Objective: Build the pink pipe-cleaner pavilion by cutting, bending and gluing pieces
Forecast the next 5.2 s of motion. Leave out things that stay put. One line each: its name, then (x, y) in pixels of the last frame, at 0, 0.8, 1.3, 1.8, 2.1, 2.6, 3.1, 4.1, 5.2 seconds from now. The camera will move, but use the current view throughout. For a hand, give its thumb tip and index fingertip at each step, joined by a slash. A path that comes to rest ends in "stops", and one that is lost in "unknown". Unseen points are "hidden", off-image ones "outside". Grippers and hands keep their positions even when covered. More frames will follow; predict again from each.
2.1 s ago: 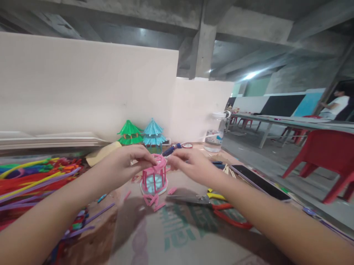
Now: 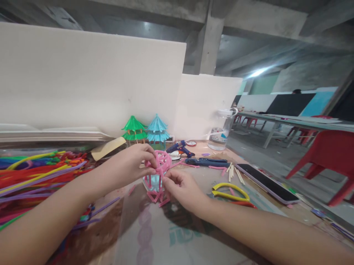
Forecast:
left hand: (157, 169)/(156, 171) (157, 167)/(155, 168) (157, 166)/(162, 167) (156, 165)/(161, 168) (157, 165)/(162, 164) (155, 166)/(161, 167) (155, 166)/(159, 168) (158, 165)/(157, 162) (153, 162)/(155, 162)
right hand: (161, 179)/(166, 189) (160, 172)/(160, 185) (160, 172)/(164, 183) (160, 172)/(165, 183) (161, 172)/(164, 184) (161, 171)/(160, 181) (160, 172)/(161, 182) (161, 171)/(159, 182) (166, 166)/(161, 185)

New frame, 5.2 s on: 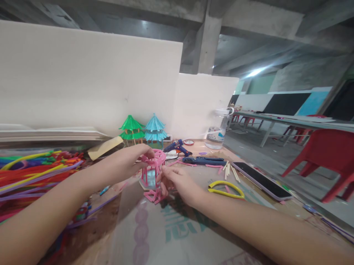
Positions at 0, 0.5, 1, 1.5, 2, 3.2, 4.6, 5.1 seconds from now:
blue hot glue gun: (177, 146) (177, 146) (177, 146) (177, 146) (177, 146) (177, 139) (178, 160) (179, 161)
short pink pipe-cleaner piece: hidden hidden hidden (134, 167) (137, 157) hidden hidden hidden
left hand: (150, 162)/(152, 161) (136, 157)/(133, 161) (122, 183)/(120, 186) (138, 162)/(134, 166) (136, 157)/(132, 159) (137, 143)/(136, 149) (145, 163)/(146, 163) (145, 163)/(146, 164)
right hand: (161, 164)/(157, 184) (166, 161)/(166, 178) (166, 162)/(165, 178) (169, 158)/(174, 165) (165, 164)/(168, 161) (176, 145)/(177, 145) (169, 170)/(179, 175) (167, 173)/(179, 172)

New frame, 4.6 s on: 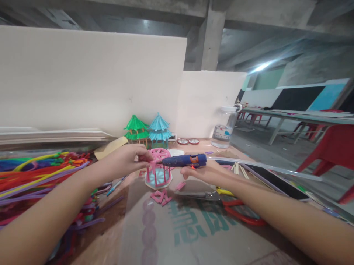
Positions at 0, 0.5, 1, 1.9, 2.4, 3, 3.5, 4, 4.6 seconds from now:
right hand: (176, 170)/(187, 176) (174, 174)/(186, 172) (176, 174)/(187, 172) (175, 172)/(186, 169) (174, 169)/(183, 171) (176, 170)/(183, 172) (176, 172)/(187, 174) (176, 175)/(185, 173) (175, 171)/(176, 168)

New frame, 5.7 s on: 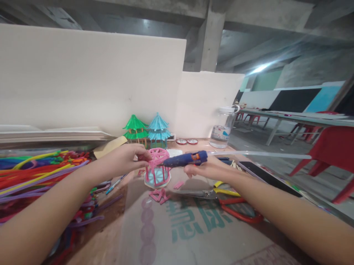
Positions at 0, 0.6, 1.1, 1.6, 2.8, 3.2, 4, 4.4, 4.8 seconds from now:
blue hot glue gun: (188, 159) (184, 136) (181, 144) stops
short pink pipe-cleaner piece: hidden hidden hidden (164, 154) (158, 171) (159, 166) (158, 171) stops
left hand: (149, 163)/(150, 163) (139, 141)/(140, 135) (144, 143)/(138, 147) (159, 159)/(157, 162) (149, 162)/(147, 160) (152, 165)/(150, 164) (154, 167)/(152, 168) stops
right hand: (179, 169)/(188, 174) (181, 142)/(183, 142) (183, 149)/(184, 147) (172, 152)/(171, 164) (156, 177)/(160, 182) (158, 173)/(163, 180) (155, 176)/(160, 184) (158, 172)/(162, 186) (156, 175)/(162, 185)

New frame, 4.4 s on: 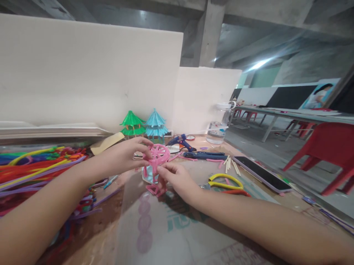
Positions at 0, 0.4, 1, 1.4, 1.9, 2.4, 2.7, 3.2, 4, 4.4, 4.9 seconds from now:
short pink pipe-cleaner piece: hidden hidden hidden hidden hidden hidden hidden (153, 186) (163, 149) (165, 147) (132, 127)
left hand: (151, 162)/(148, 164) (150, 163)/(148, 164) (158, 161)/(148, 166) (158, 162)/(148, 165) (155, 154)/(150, 161) (153, 153)/(149, 155) (147, 143)/(142, 149) (146, 143)/(145, 145) (162, 154)/(162, 155) (170, 152)/(165, 154) (138, 119)/(134, 131)
right hand: (154, 166)/(159, 180) (152, 169)/(158, 179) (150, 172)/(156, 180) (151, 172)/(154, 181) (158, 162)/(158, 184) (156, 163)/(158, 180) (163, 180)/(160, 183) (161, 189)/(154, 191) (159, 160)/(158, 167) (157, 155)/(167, 155) (160, 155)/(164, 151)

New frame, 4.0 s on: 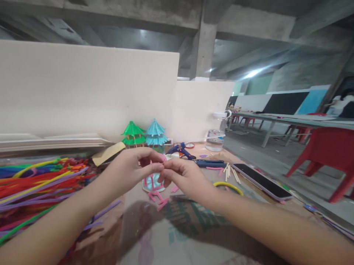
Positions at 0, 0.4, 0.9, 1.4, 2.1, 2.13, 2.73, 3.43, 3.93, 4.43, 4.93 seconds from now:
blue hot glue gun: (179, 149) (179, 149) (179, 149) (179, 149) (178, 142) (179, 140) (184, 147) (183, 154) stops
short pink pipe-cleaner piece: (164, 159) (166, 158) (136, 140) (120, 130) hidden hidden hidden hidden hidden hidden hidden
left hand: (164, 164)/(163, 165) (170, 162)/(166, 164) (141, 134)/(137, 143) (125, 130)/(122, 136) (124, 149)/(127, 149) (125, 150)/(128, 150) (137, 147)/(140, 153) (147, 161)/(147, 161) (147, 166)/(149, 166) stops
right hand: (161, 170)/(160, 177) (158, 166)/(168, 165) (161, 166)/(165, 161) (187, 152)/(189, 153) (179, 149)/(180, 148) (180, 148)/(180, 147) (182, 160)/(183, 163) (179, 165)/(176, 157) (178, 166)/(176, 160) (177, 166)/(175, 159) (176, 167)/(173, 158)

